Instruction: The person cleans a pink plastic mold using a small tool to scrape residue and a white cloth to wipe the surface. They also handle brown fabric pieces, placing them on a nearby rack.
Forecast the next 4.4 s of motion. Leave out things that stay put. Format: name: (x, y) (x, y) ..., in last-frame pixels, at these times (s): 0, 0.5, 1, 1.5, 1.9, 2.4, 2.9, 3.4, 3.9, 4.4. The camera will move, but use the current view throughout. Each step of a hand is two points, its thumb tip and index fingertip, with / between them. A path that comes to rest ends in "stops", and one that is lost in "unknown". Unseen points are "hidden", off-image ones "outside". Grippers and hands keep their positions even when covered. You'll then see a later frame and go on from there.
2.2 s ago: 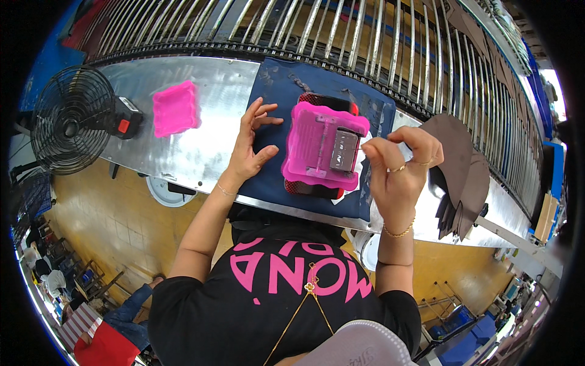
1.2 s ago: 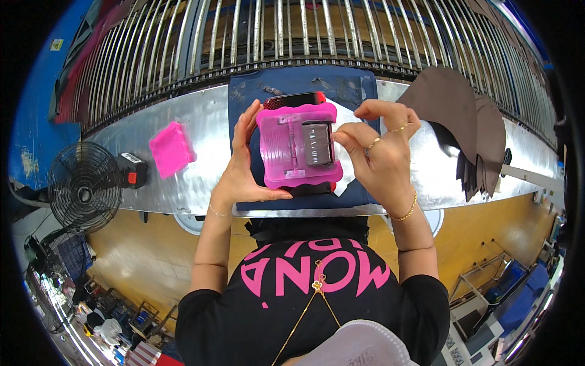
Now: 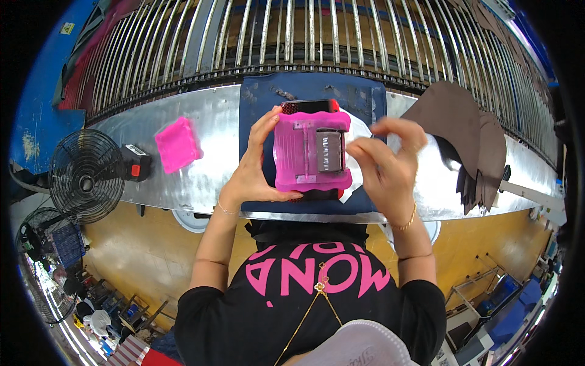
thin metal scraping pin: (346, 151) (342, 151) (347, 159) (345, 160) (352, 159) (339, 132) (340, 131) (347, 131) (347, 134) (350, 144)
right hand: (347, 154)/(355, 146) (348, 155)/(356, 149) (345, 152)/(353, 145) (346, 164)/(353, 158) (352, 158)/(359, 152) (341, 132)/(347, 126) (342, 131)/(349, 124) (346, 131)/(353, 129) (344, 134)/(351, 130) (349, 141)/(357, 138)

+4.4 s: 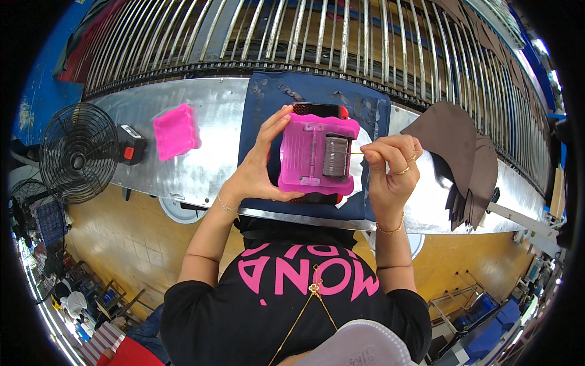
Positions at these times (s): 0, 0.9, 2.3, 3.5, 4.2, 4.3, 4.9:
thin metal scraping pin: (356, 153) (377, 168) (353, 217) (354, 217) (351, 218) (351, 217) (353, 163)
right hand: (356, 150)/(364, 148) (397, 153)/(387, 158) (357, 206)/(360, 206) (358, 207)/(360, 211) (353, 207)/(357, 208) (355, 207)/(358, 207) (353, 166)/(361, 162)

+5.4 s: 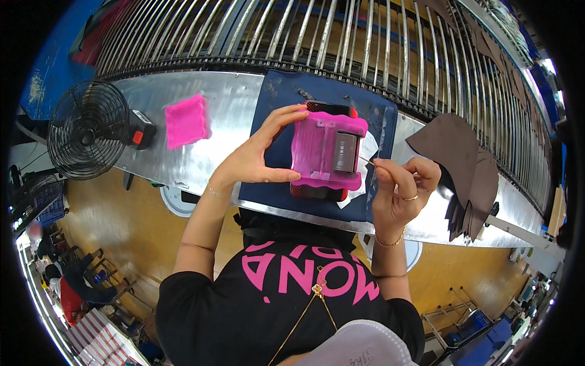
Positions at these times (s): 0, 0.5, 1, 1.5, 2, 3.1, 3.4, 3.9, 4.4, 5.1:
thin metal scraping pin: (367, 160) (369, 193) (353, 211) (350, 211) (349, 210) (364, 159) (363, 161) (358, 162) (368, 154) (374, 156)
right hand: (364, 163)/(371, 158) (379, 184)/(378, 186) (356, 204)/(358, 201) (350, 206)/(357, 205) (349, 206)/(356, 204) (366, 160)/(372, 158) (365, 163)/(370, 159) (358, 161)/(363, 157) (372, 152)/(370, 143) (382, 147)/(382, 130)

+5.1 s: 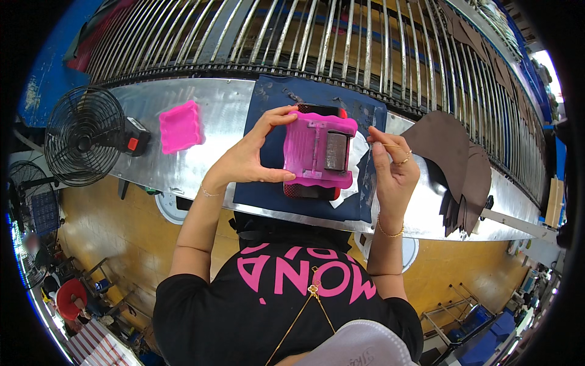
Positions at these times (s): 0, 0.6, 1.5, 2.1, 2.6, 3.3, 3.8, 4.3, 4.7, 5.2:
thin metal scraping pin: (365, 154) (355, 150) (357, 154) (357, 154) (352, 153) (351, 215) (347, 220) (345, 219) (346, 218) (353, 153)
right hand: (373, 144)/(372, 128) (363, 145)/(362, 144) (359, 155)/(366, 154) (363, 155)/(365, 152) (356, 152)/(357, 148) (356, 207)/(358, 208) (357, 209)/(355, 211) (353, 208)/(355, 209) (352, 209)/(355, 210) (358, 153)/(363, 151)

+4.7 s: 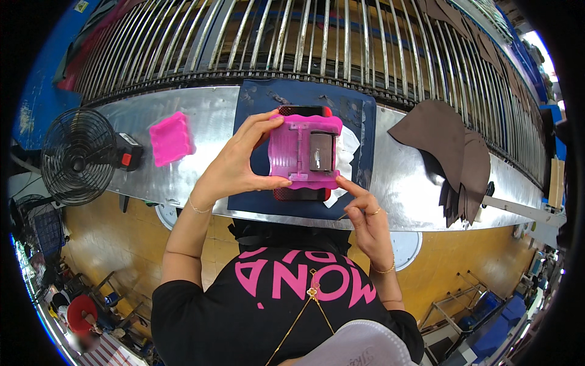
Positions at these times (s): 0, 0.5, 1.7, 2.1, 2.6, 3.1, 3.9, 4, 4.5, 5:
thin metal scraping pin: (340, 218) (340, 151) (344, 151) (340, 152) (343, 153) (363, 161) (351, 160) (358, 169) (346, 213) (343, 216)
right hand: (345, 208)/(349, 208) (345, 152)/(349, 149) (347, 150)/(351, 146) (342, 154)/(346, 148) (352, 150)/(354, 147) (371, 156)/(375, 155) (358, 154)/(363, 154) (365, 161)/(368, 160) (358, 201)/(353, 202) (355, 203)/(350, 205)

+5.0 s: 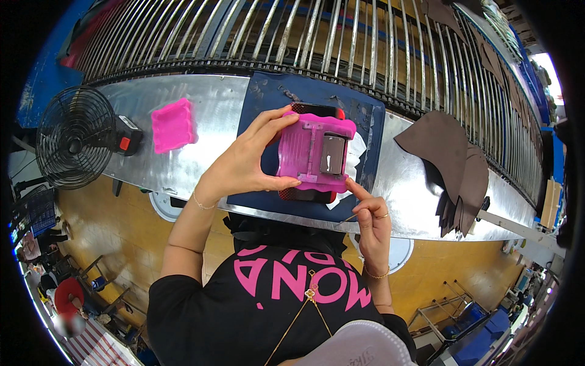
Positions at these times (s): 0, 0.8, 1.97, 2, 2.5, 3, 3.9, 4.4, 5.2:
thin metal scraping pin: (346, 220) (344, 219) (352, 163) (352, 163) (353, 155) (352, 163) (349, 154) (347, 153) (352, 163)
right hand: (359, 207)/(353, 209) (352, 208)/(352, 207) (357, 164)/(361, 158) (356, 164)/(361, 158) (358, 158)/(363, 152) (353, 166)/(358, 159) (353, 156)/(358, 149) (353, 156)/(356, 152) (353, 164)/(359, 160)

